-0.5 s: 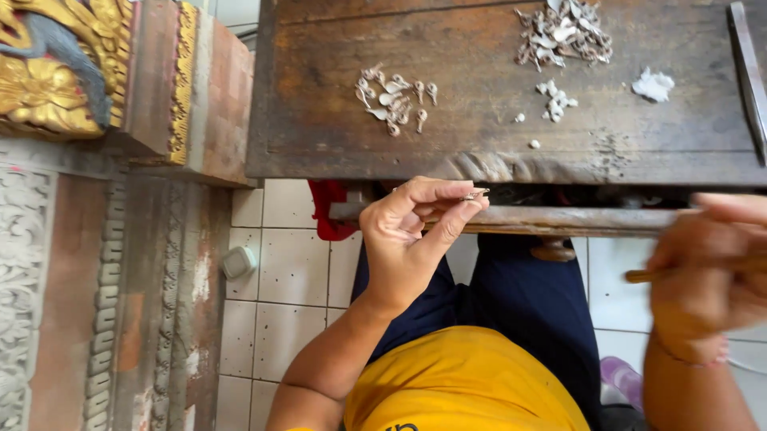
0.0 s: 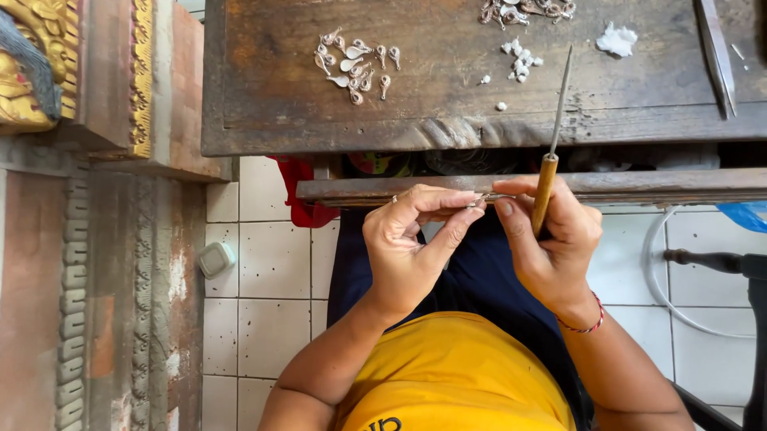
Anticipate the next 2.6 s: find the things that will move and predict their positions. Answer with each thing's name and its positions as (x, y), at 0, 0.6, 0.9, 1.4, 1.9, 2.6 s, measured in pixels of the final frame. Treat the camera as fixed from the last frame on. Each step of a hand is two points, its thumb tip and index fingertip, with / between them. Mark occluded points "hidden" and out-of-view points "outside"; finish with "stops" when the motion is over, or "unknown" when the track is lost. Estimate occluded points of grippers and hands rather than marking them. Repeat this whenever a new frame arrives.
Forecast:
metal file with wooden handle: (550, 156) (527, 165) (529, 155) (538, 161) (529, 155) (506, 198)
small silver jewelry piece: (483, 199) (473, 213) (474, 208) (476, 202) (481, 208) (453, 148)
left hand: (478, 210)/(469, 196) (465, 218)/(465, 208) (468, 215)/(466, 203) (469, 209)/(467, 202) (474, 215)/(476, 209) (453, 162)/(451, 155)
right hand: (502, 196)/(497, 187) (485, 205)/(482, 203) (488, 203)/(485, 204) (500, 203)/(496, 190) (494, 202)/(491, 200) (517, 244)/(521, 205)

